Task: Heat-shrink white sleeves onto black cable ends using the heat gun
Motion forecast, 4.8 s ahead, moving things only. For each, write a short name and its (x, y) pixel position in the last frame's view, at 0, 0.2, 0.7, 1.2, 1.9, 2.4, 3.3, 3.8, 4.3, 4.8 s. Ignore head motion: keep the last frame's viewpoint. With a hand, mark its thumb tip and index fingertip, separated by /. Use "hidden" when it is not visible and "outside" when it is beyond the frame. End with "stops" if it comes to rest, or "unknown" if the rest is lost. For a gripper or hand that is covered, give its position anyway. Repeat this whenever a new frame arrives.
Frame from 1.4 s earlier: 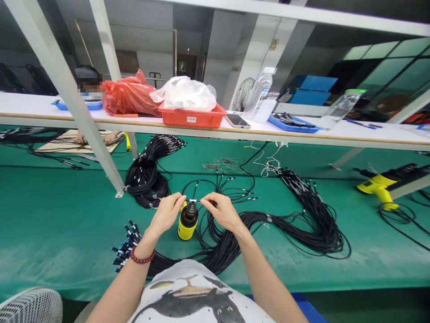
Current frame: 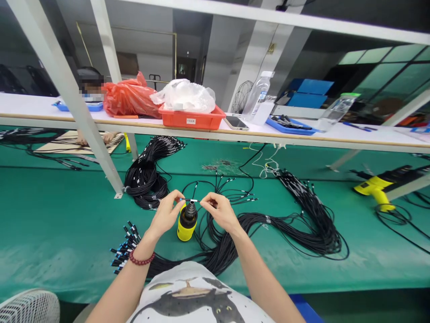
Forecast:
black cable with white sleeve: hidden hidden hidden hidden (169, 259) (179, 240) (193, 206) (193, 201) stops
left hand: (185, 200)/(185, 203) (185, 197)/(181, 209) (185, 200)/(185, 202) (159, 233)/(167, 228) (156, 258)/(162, 257) (172, 241)/(171, 245) (184, 204)/(177, 216) (186, 199)/(181, 209) (185, 201)/(184, 204) (185, 199)/(182, 208)
right hand: (201, 201)/(202, 206) (201, 201)/(203, 211) (201, 200)/(203, 207) (214, 220)/(212, 223) (187, 255)/(182, 252) (195, 243)/(199, 249) (199, 204)/(206, 209) (198, 200)/(205, 205) (200, 201)/(200, 206) (200, 201)/(200, 205)

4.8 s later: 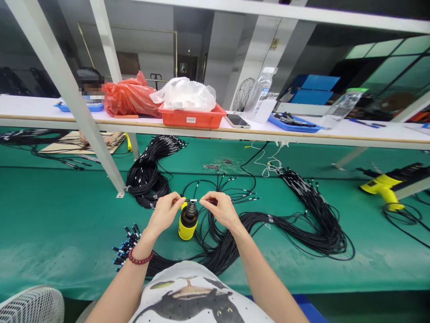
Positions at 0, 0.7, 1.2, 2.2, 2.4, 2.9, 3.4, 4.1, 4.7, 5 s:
black cable with white sleeve: hidden hidden hidden hidden (169, 260) (177, 244) (185, 229) (196, 205) (194, 200) (194, 200)
left hand: (185, 198)/(183, 207) (185, 198)/(183, 205) (183, 197)/(180, 207) (160, 236)/(165, 231) (153, 257)/(160, 255) (171, 243)/(175, 246) (177, 231)/(174, 237) (184, 204)/(179, 217) (186, 198)/(182, 208) (185, 200)/(183, 205)
right hand: (201, 200)/(200, 204) (201, 200)/(201, 203) (200, 201)/(200, 206) (215, 222)/(215, 228) (205, 246)/(203, 248) (183, 259)/(177, 246) (214, 227)/(214, 233) (200, 205)/(204, 210) (199, 199)/(203, 204) (199, 200)/(202, 204)

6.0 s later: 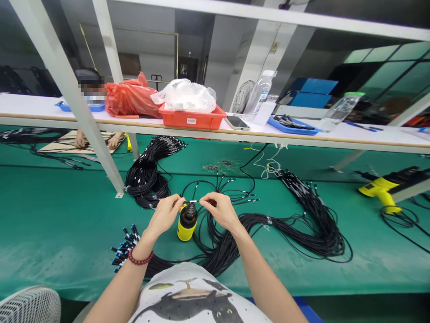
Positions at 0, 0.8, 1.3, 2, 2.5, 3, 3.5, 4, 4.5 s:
black cable with white sleeve: hidden hidden hidden hidden hidden (168, 260) (183, 242) (190, 229) (194, 207)
left hand: (185, 198)/(183, 209) (183, 198)/(180, 206) (183, 197)/(180, 207) (185, 197)/(183, 204) (159, 243)/(162, 239) (155, 254)/(160, 254) (178, 241)/(178, 243) (188, 230)/(183, 237) (183, 208)/(177, 220)
right hand: (201, 201)/(199, 205) (199, 202)/(199, 206) (199, 202)/(200, 207) (201, 201)/(202, 207) (208, 231)/(211, 239) (186, 254)/(181, 247) (191, 242)/(190, 250) (206, 230)/(204, 232) (199, 206)/(204, 211)

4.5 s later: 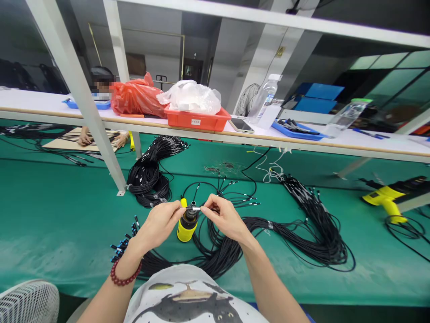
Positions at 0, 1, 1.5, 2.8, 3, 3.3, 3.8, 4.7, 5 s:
black cable with white sleeve: (196, 208) (195, 201) (196, 202) (193, 202) (193, 201) (192, 201) (193, 203) (196, 198) hidden
left hand: (186, 209)/(179, 220) (187, 201)/(184, 208) (187, 197)/(182, 211) (185, 198)/(183, 207) (185, 198)/(183, 205) (185, 198)/(183, 209) (186, 197)/(182, 210) (185, 197)/(185, 200) (166, 223)/(168, 219)
right hand: (201, 207)/(206, 213) (201, 202)/(202, 205) (202, 202)/(201, 206) (202, 203)/(200, 208) (202, 203)/(201, 206) (201, 203)/(201, 209) (202, 204)/(202, 210) (205, 199)/(204, 204) unknown

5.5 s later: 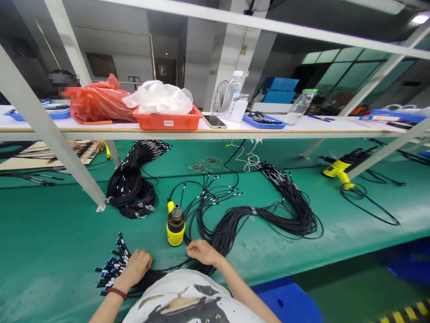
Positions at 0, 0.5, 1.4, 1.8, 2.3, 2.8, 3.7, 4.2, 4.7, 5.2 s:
black cable with white sleeve: (161, 270) (170, 256) (178, 213) (177, 207) (177, 205) stops
left hand: (143, 265)/(149, 268) (165, 254)/(168, 257) (167, 218)/(170, 219) (167, 206)/(163, 219) (167, 203)/(164, 216) (168, 204)/(166, 212) (169, 204)/(167, 213) (168, 202)/(166, 216) (168, 203)/(168, 213) (166, 204)/(166, 211)
right hand: (189, 253)/(186, 255) (168, 265)/(164, 261) (185, 211)/(189, 215) (183, 205)/(190, 210) (183, 204)/(188, 208) (182, 204)/(187, 207) (184, 203)/(183, 207) stops

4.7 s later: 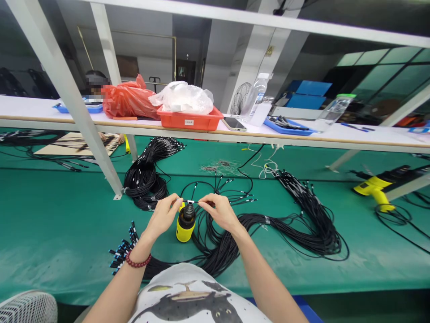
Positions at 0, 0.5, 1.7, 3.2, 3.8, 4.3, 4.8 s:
black cable with white sleeve: (191, 201) (189, 200) (204, 189) hidden hidden hidden hidden
black cable with white sleeve: hidden hidden hidden (176, 240) (189, 211) (191, 205) (191, 201)
left hand: (183, 198)/(182, 208) (181, 199)/(181, 206) (177, 197)/(178, 196) (163, 240)/(161, 246) (180, 215)/(183, 215) (182, 205)/(175, 216) (184, 198)/(179, 210)
right hand: (199, 202)/(198, 206) (198, 202)/(197, 205) (209, 193)/(206, 196) (206, 245)/(206, 255) (199, 209)/(201, 215) (196, 203)/(202, 208) (196, 200)/(203, 205)

